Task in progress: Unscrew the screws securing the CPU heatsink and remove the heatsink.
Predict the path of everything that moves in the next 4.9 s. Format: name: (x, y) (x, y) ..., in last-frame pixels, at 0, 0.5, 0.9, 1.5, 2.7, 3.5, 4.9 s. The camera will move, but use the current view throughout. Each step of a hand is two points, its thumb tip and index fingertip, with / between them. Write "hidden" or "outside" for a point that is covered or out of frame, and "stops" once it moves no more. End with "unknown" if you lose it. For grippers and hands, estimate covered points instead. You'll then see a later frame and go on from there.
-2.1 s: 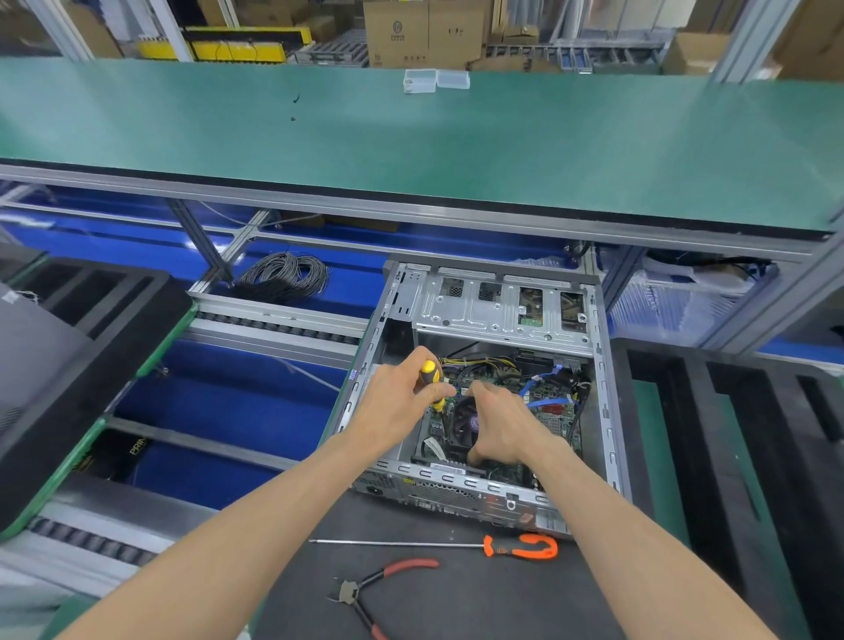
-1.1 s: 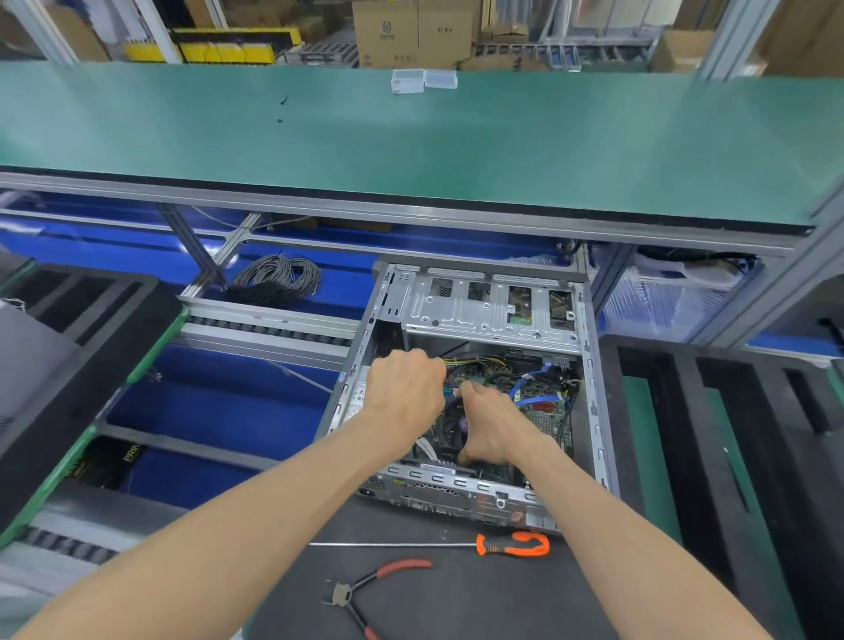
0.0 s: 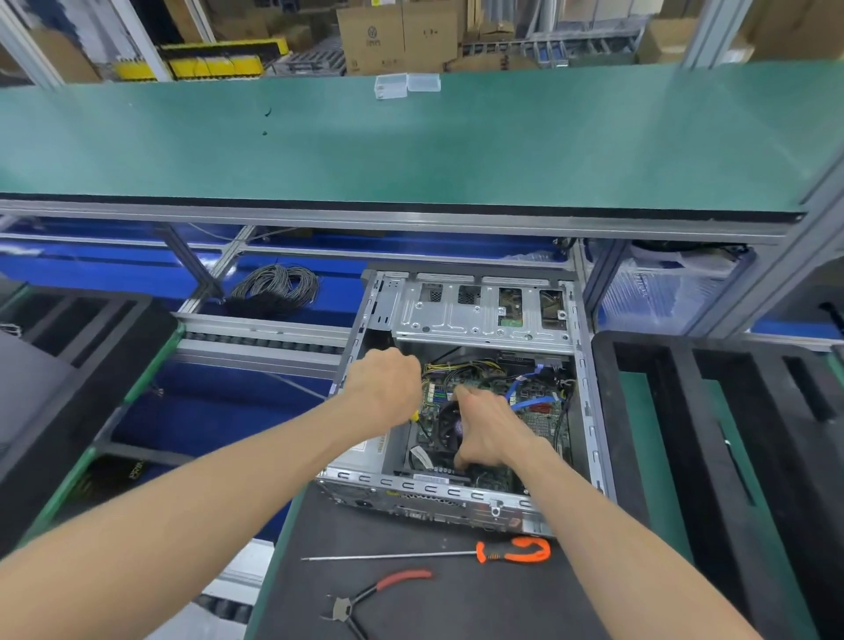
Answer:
yellow-handled screwdriver: (415, 413) (416, 412) (417, 411) (415, 416) (412, 369) (420, 379) hidden
left hand: (399, 376)/(396, 374) (419, 386)/(404, 384) (407, 393)/(409, 385) (408, 395)/(403, 395) (425, 342)/(381, 354) (431, 352)/(395, 358) (467, 371)/(444, 363)

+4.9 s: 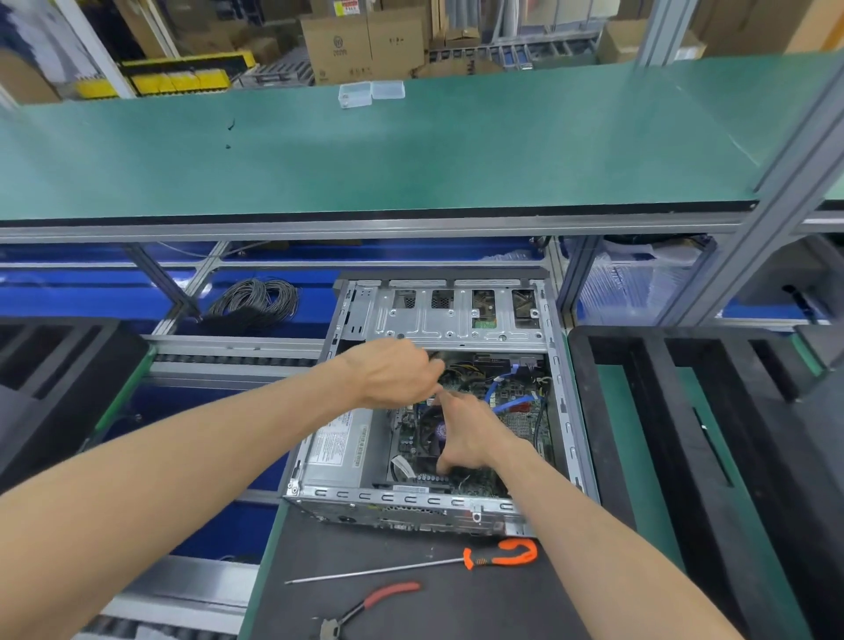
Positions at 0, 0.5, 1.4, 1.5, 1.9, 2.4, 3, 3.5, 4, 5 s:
left hand: (441, 376)/(418, 369) (435, 365)/(431, 351) (395, 354)/(400, 362) (400, 355)/(397, 365) (396, 351)/(399, 358) (385, 353)/(383, 363) (384, 356)/(389, 361) (400, 360)/(403, 371) (402, 351)/(405, 354) (389, 376)/(377, 373)

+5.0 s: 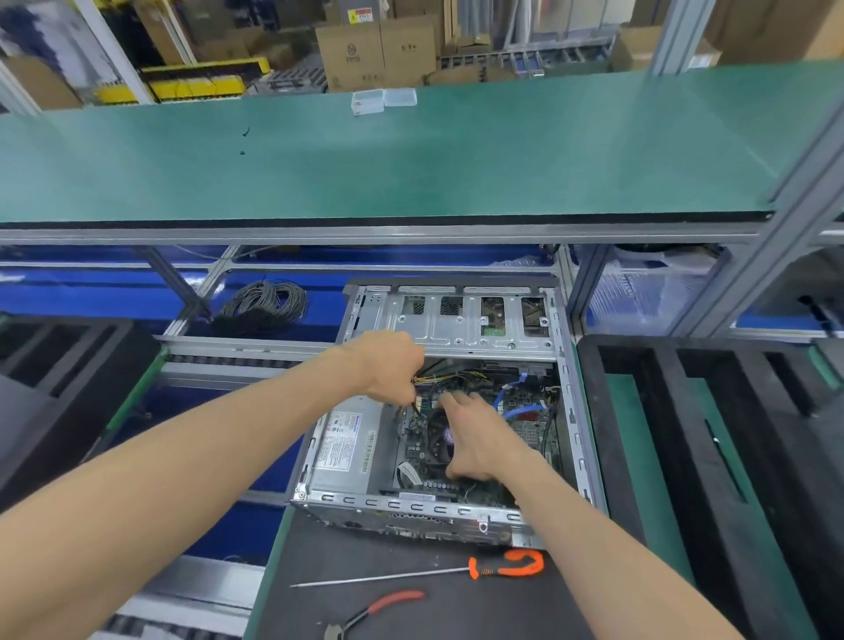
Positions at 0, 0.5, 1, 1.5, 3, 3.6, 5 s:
yellow-handled screwdriver: (413, 404) (389, 379) (408, 422) (458, 597) (475, 618) stops
CPU heatsink with fan: (442, 434) (449, 432) (448, 438) (448, 438) (453, 430) (458, 432) (444, 404)
left hand: (397, 382)/(385, 379) (386, 370)/(373, 375) (404, 421)/(397, 427) (456, 606)/(445, 584) (415, 423)/(425, 394) (414, 409)/(431, 400) (428, 371)/(431, 385)
right hand: (446, 472)/(445, 406) (459, 464)/(451, 399) (450, 473)/(448, 402) (446, 477)/(446, 401) (457, 469)/(450, 396) (463, 471)/(455, 402) (438, 447)/(451, 367)

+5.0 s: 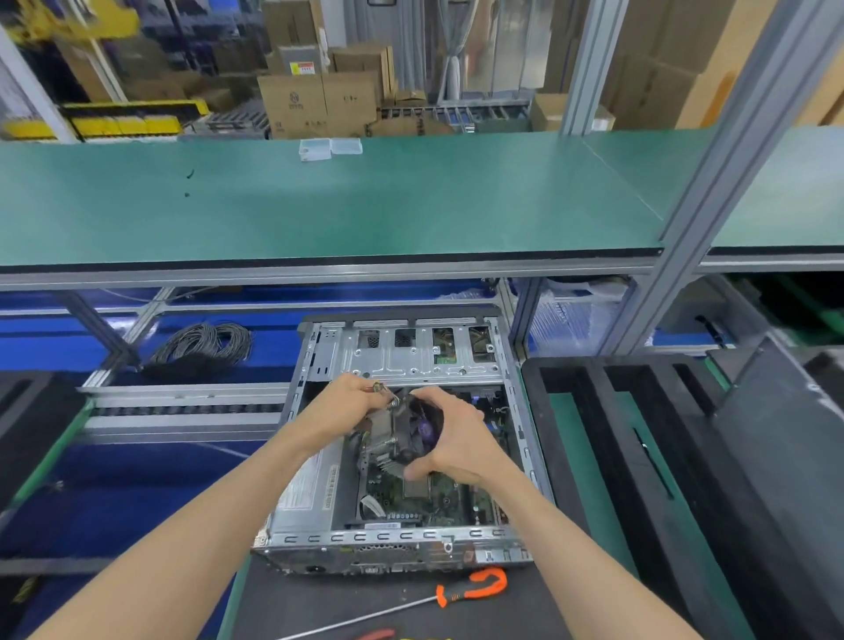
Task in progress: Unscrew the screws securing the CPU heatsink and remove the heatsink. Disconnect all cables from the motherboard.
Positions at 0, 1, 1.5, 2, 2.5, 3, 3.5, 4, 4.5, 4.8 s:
CPU heatsink with fan: (405, 430) (636, 401) (604, 453) (595, 469) stops
blue SATA cable: (483, 413) (483, 413) (483, 413) (483, 413) (483, 413) (446, 436) (467, 418) (471, 422) (454, 424) (470, 418)
left hand: (387, 401)/(391, 414) (627, 452)/(621, 384) (576, 421)/(578, 403) (576, 402)/(576, 398) (456, 364)/(458, 359) (430, 442)/(433, 434) (412, 443)/(416, 420) (443, 444)/(471, 428) (462, 412)/(470, 431) (447, 407)/(454, 410)
right hand: (401, 473)/(409, 395) (624, 443)/(623, 376) (613, 484)/(606, 439) (598, 506)/(588, 428) (541, 380)/(541, 385) (477, 435)/(462, 424) (459, 471)/(466, 456) (457, 469)/(452, 470) (448, 479)/(428, 487) (454, 484)/(433, 499)

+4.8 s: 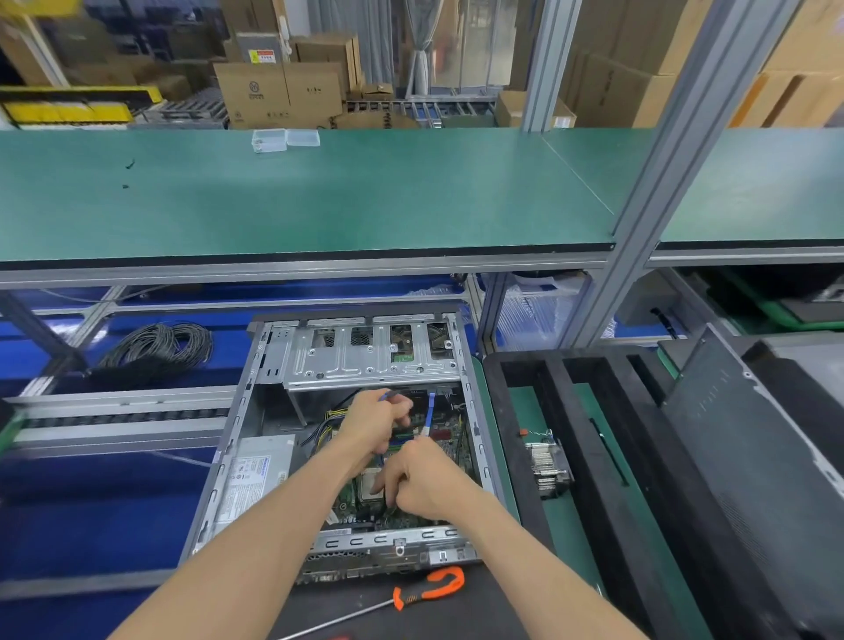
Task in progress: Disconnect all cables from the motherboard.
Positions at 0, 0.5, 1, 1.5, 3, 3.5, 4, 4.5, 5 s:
blue SATA cable: (427, 417) (430, 414) (401, 431) (400, 436) (582, 502) (595, 502) (573, 514) stops
black SATA cable: hidden hidden hidden hidden hidden hidden (374, 478) (374, 478) (416, 463)
left hand: (403, 406)/(410, 409) (434, 379)/(432, 405) (399, 407)/(405, 436) (389, 408)/(366, 419) (614, 442)/(600, 445) (632, 459)/(608, 467) (434, 353)/(446, 357) (383, 381)/(405, 355) (361, 384)/(393, 377)
right hand: (409, 485)/(388, 502) (415, 455)/(425, 449) (419, 446)/(429, 437) (416, 439)/(454, 404) unknown

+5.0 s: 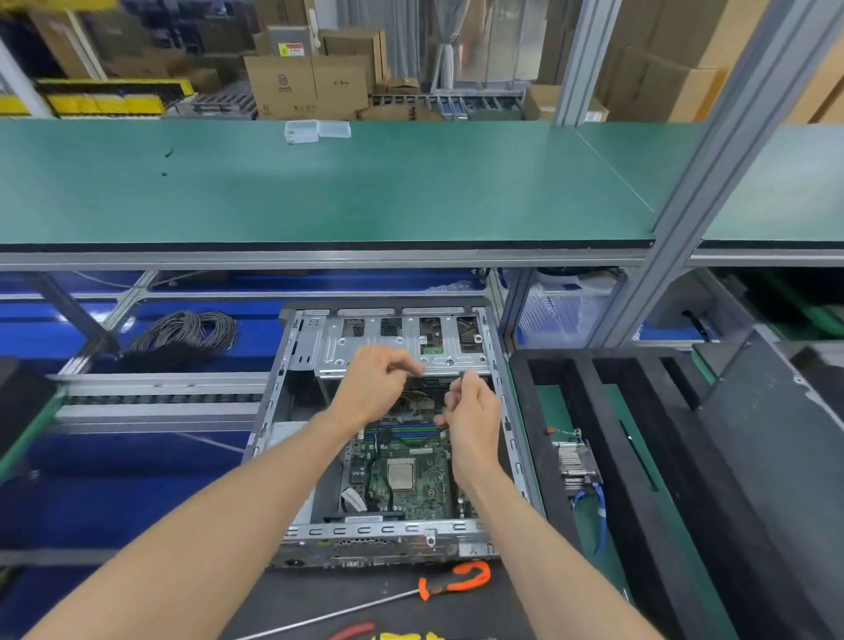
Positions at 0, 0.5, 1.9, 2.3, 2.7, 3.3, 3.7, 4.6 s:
black SATA cable: (448, 455) (448, 475) (440, 486) (445, 487) (446, 489) (447, 489) (447, 482) (562, 358)
left hand: (393, 374)/(425, 368) (388, 417)/(400, 411) (389, 423)/(395, 404) (399, 403)/(393, 410) (389, 404)/(389, 411) (385, 408)/(388, 413) (394, 413)/(386, 423) (545, 381)/(567, 390)
right hand: (469, 370)/(448, 393) (445, 366)/(440, 385) (432, 419)/(420, 421) (431, 423)/(420, 424) (431, 422)/(420, 425) (429, 425)/(427, 426) (434, 406)/(421, 411) (594, 352)/(583, 341)

